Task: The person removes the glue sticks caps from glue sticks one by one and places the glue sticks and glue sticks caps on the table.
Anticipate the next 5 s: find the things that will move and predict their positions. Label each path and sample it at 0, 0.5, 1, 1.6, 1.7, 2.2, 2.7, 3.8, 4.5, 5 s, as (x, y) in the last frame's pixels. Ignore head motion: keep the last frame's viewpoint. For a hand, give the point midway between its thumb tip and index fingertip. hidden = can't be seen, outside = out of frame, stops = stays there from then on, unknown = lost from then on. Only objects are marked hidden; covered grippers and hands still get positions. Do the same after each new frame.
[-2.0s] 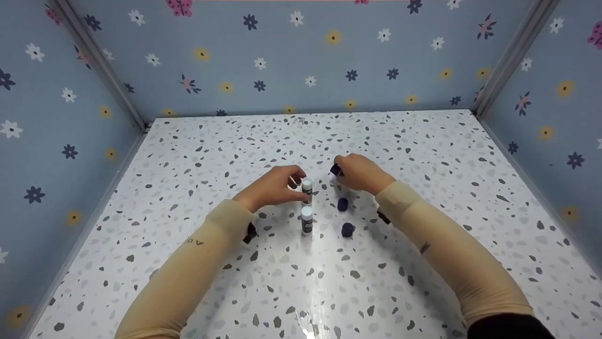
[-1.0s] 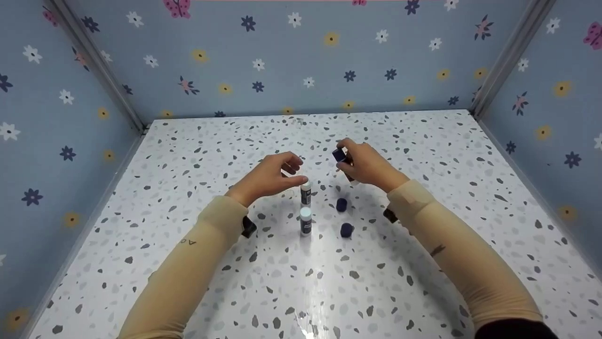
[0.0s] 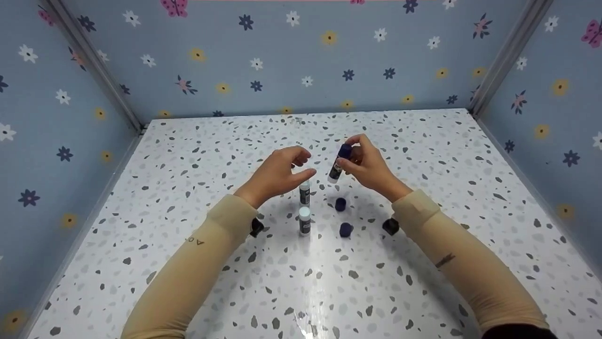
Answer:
glue stick with dark label: (336, 171) (331, 170) (325, 168) (322, 166) (322, 166) (316, 162) stops
dark purple glue stick cap: (345, 152) (345, 154) (343, 156) (341, 158) (342, 158) (334, 156) (333, 156) (332, 165) stops
left hand: (307, 161) (315, 164) (319, 167) (318, 168) (318, 168) (309, 164) (307, 160) (303, 161) stops
right hand: (333, 149) (333, 151) (332, 153) (330, 156) (330, 156) (328, 154) (324, 154) (323, 168) stops

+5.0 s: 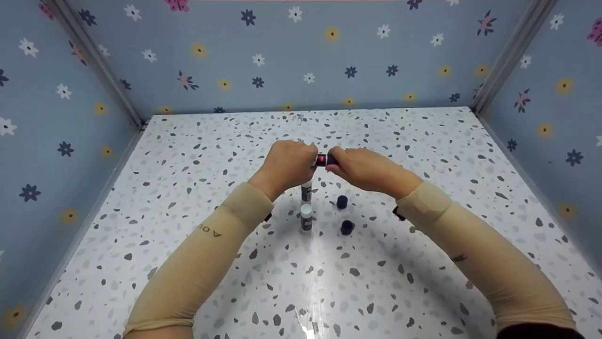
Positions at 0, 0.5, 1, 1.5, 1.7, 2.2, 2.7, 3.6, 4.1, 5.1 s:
glue stick with dark label: (315, 160) (313, 160) (311, 160) (310, 160) (310, 160) (299, 156) (299, 152) (299, 154) (297, 151) (293, 145)
dark purple glue stick cap: (332, 159) (330, 159) (328, 160) (329, 160) (329, 160) (345, 154) (348, 153) (348, 154) (345, 159) (339, 173)
left hand: (303, 157) (301, 158) (297, 161) (295, 162) (294, 161) (284, 157) (287, 154) (290, 157) (291, 156) (292, 149)
right hand: (324, 162) (324, 161) (324, 163) (324, 162) (324, 162) (339, 156) (339, 153) (341, 153) (337, 159) (335, 172)

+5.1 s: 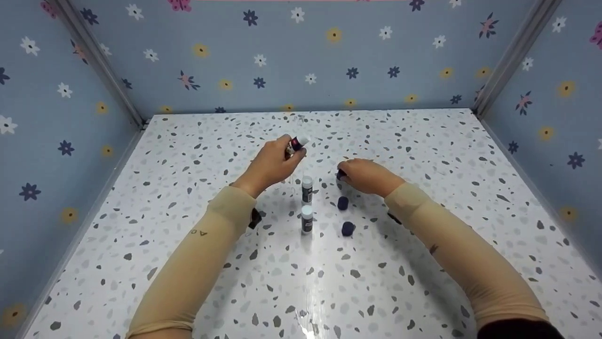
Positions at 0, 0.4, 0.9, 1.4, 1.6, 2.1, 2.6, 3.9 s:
glue stick with dark label: (294, 146) (293, 144) (293, 142) (294, 142) (295, 143) (300, 149) (301, 158) (306, 169)
left hand: (293, 150) (292, 147) (291, 143) (292, 141) (292, 142) (298, 148) (300, 157) (302, 166)

